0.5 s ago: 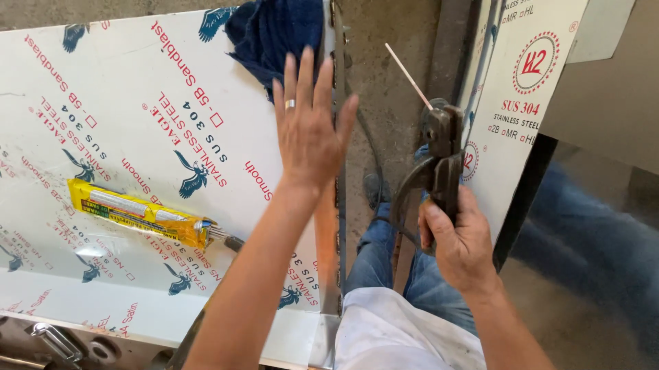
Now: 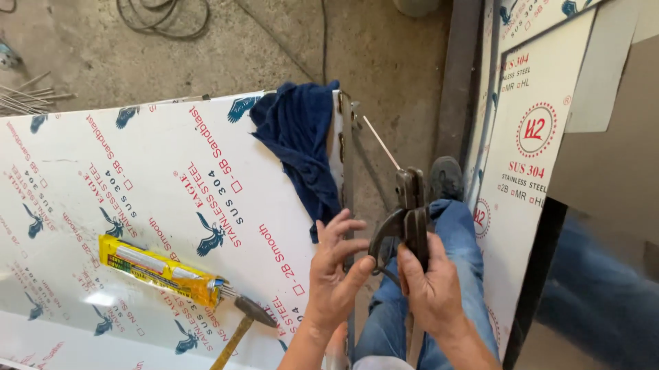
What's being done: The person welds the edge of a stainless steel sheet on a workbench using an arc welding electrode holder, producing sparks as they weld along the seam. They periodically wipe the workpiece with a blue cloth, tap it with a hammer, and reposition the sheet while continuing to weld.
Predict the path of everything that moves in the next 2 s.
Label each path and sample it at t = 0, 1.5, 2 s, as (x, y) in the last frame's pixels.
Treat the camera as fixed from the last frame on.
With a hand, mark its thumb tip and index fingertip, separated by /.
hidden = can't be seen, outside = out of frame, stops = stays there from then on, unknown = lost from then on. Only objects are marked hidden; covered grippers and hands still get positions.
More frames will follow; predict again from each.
welding electrode holder with rod: (414, 218) (414, 211) (419, 202)
dark blue cloth: (299, 136) (309, 92) (313, 102)
left hand: (374, 262)/(371, 244) (325, 156)/(315, 127) (337, 159)/(336, 129)
right hand: (404, 250)/(404, 245) (402, 238)/(405, 234) (404, 235)/(408, 240)

